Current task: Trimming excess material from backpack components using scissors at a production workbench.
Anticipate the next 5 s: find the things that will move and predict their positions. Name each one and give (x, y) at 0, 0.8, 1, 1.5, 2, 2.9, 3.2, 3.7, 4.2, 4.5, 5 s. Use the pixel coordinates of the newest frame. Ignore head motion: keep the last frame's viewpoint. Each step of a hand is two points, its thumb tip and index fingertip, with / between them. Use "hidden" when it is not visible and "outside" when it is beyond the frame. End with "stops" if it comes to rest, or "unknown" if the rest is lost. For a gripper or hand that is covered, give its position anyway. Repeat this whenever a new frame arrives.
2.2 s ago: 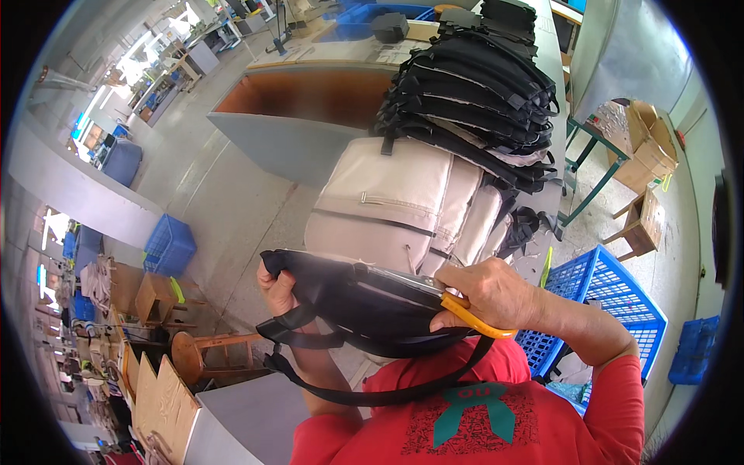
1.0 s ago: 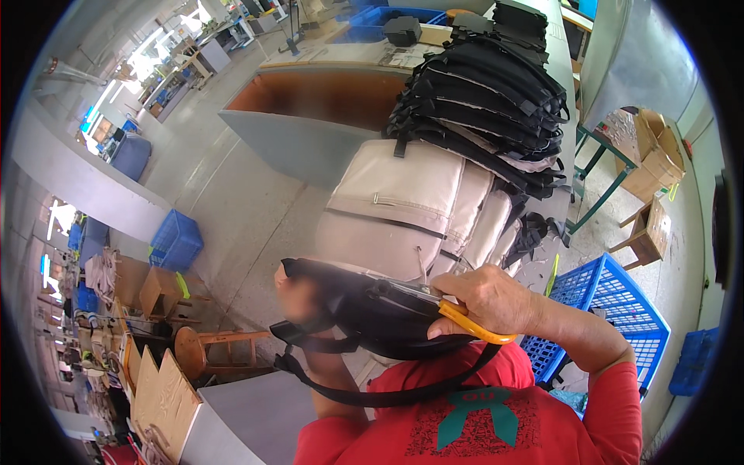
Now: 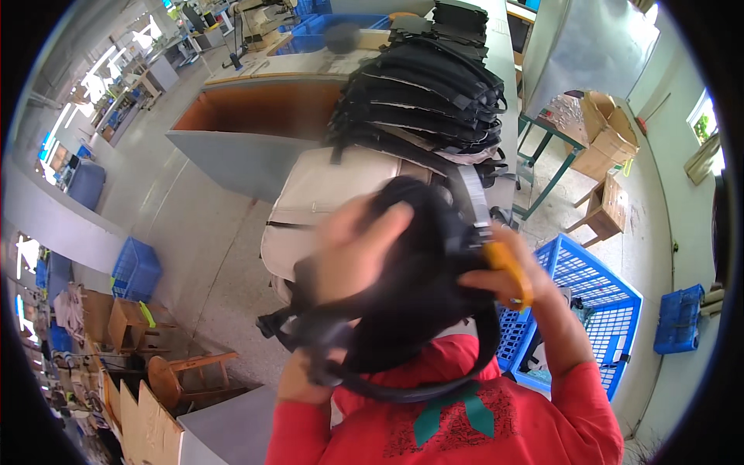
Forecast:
yellow-handled scissors: (491, 242) (571, 341) (536, 301) (479, 239) (468, 308) (488, 280) (480, 274) (480, 274) (487, 308) (478, 307) (483, 302)
beige and black backpack panel: (407, 279) (569, 316) stops
beige and black backpack panel: (320, 198) (327, 216) (327, 215) (373, 255) (381, 274) (379, 280) (376, 279) (363, 281) (348, 280) stops
left hand: (404, 214)/(406, 198) (325, 295)/(321, 265) (315, 276)/(318, 258) (394, 328)/(399, 317) (407, 198)/(396, 167) (326, 166)/(317, 163) (320, 169)/(310, 166) (302, 174)/(295, 169) (278, 174)/(276, 171) (272, 177)/(270, 171) (275, 180)/(273, 175)
right hand: (471, 283)/(474, 245) (566, 329)/(572, 319) (526, 298)/(532, 280) (464, 260)/(460, 229) (445, 317)/(450, 294) (476, 304)/(485, 261) (471, 291)/(478, 259) (469, 287)/(479, 271) (468, 328)/(486, 288) (458, 326)/(475, 287) (468, 321)/(484, 290)

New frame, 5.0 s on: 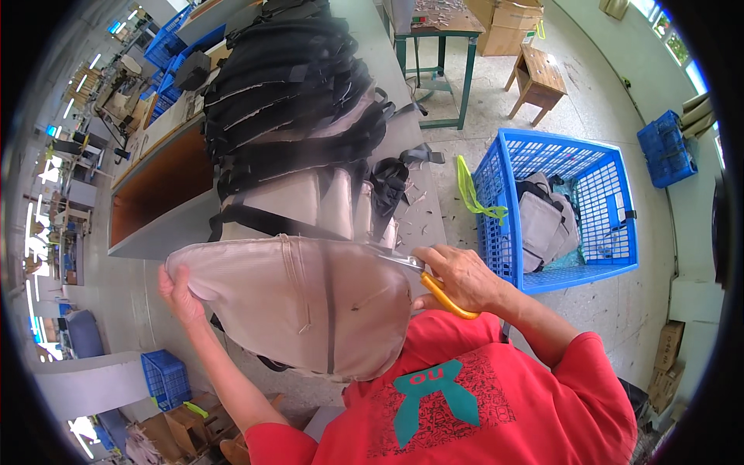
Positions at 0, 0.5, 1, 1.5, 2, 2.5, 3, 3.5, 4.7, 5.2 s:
yellow-handled scissors: (424, 273) (427, 268) (430, 262) (372, 247) (376, 245) (403, 247) (340, 238) (319, 203) (369, 240) (353, 245)
beige and black backpack panel: (300, 302) (299, 303) (303, 304) (307, 309) (306, 308) (303, 304) (297, 311) (265, 298) (284, 305) (288, 320)
left hand: (182, 265)/(179, 261) (182, 272)/(177, 266) (183, 274)/(178, 269) (180, 284)/(175, 282) (182, 280)/(178, 282) (184, 274)/(178, 275) (220, 281)/(208, 263) (150, 276)/(136, 267) (338, 392)/(345, 391) (211, 278)/(198, 280)
right hand: (415, 302)/(420, 258) (414, 294)/(420, 256) (422, 283)/(424, 248) (378, 290)/(360, 231) (369, 266)/(368, 232) (406, 273)/(395, 232) (344, 288)/(317, 216) (317, 246)/(300, 175) (355, 264)/(354, 236) (346, 265)/(345, 233)

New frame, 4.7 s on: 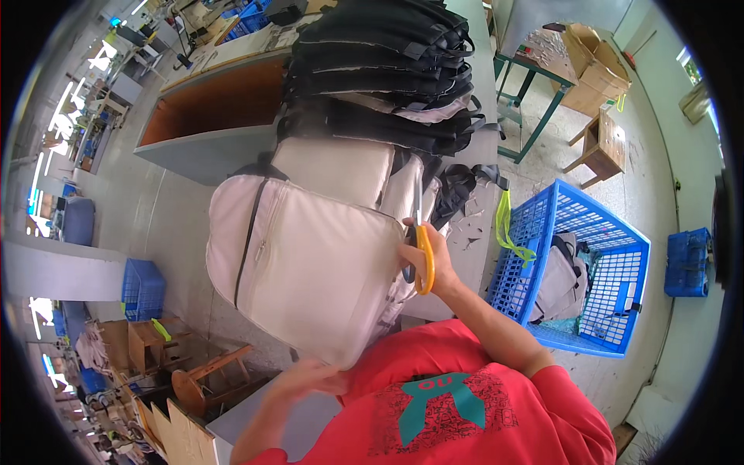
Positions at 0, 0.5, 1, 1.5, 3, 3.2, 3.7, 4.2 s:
yellow-handled scissors: (421, 234) (402, 233) (465, 233) (381, 238) (355, 245) (364, 241) (350, 219) (364, 246)
beige and black backpack panel: (312, 265) (307, 281) (321, 274) (316, 286) (306, 296) (305, 294) (309, 291) (310, 286)
left hand: (329, 369)/(334, 370) (240, 211)/(225, 208) (237, 222)/(229, 217) (231, 249)/(226, 237) (242, 260)/(235, 244) (247, 259)/(239, 239) (239, 249)/(230, 222) (237, 254)/(223, 247)
right hand: (399, 251)/(406, 225) (389, 249)/(398, 218) (443, 271)/(456, 207) (384, 252)/(377, 218) (356, 265)/(352, 229) (359, 276)/(352, 223) (341, 247)/(330, 202) (362, 253)/(352, 212)

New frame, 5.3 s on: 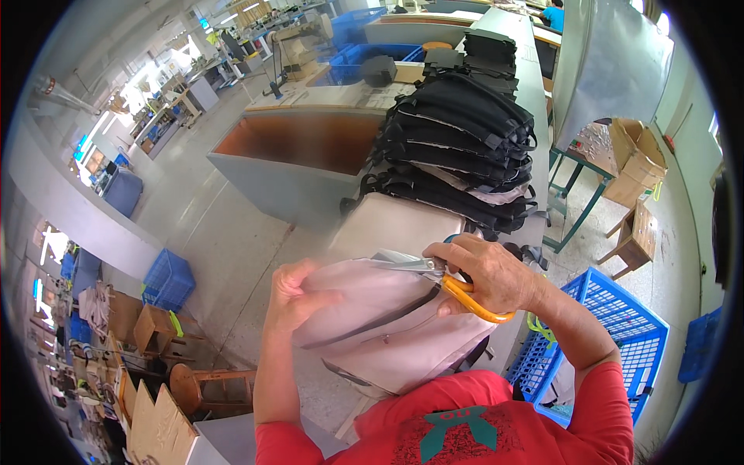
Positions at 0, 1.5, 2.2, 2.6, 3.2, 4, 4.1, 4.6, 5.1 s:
yellow-handled scissors: (443, 273) (466, 244) (487, 258) (464, 305) (519, 308) (490, 283) (494, 267) (505, 224) (547, 280)
beige and black backpack panel: (395, 325) (388, 316) (398, 262) (391, 283) (400, 281) (407, 287) (411, 284) (465, 293) (449, 293)
left hand: (341, 298)/(336, 275) (350, 291)/(337, 280) (346, 317)/(353, 314) (340, 339)/(321, 326) (341, 343)/(338, 327) (366, 360)/(375, 348) (386, 381)/(397, 377) (417, 224)/(419, 182) (384, 251)/(384, 233)
right hand: (437, 318)/(431, 254) (458, 288)/(456, 236) (489, 260)/(484, 236) (469, 304)/(461, 285) (503, 308)/(513, 293) (470, 280)/(480, 276) (475, 269)/(484, 264) (501, 259)/(488, 204) (535, 316)/(539, 262)

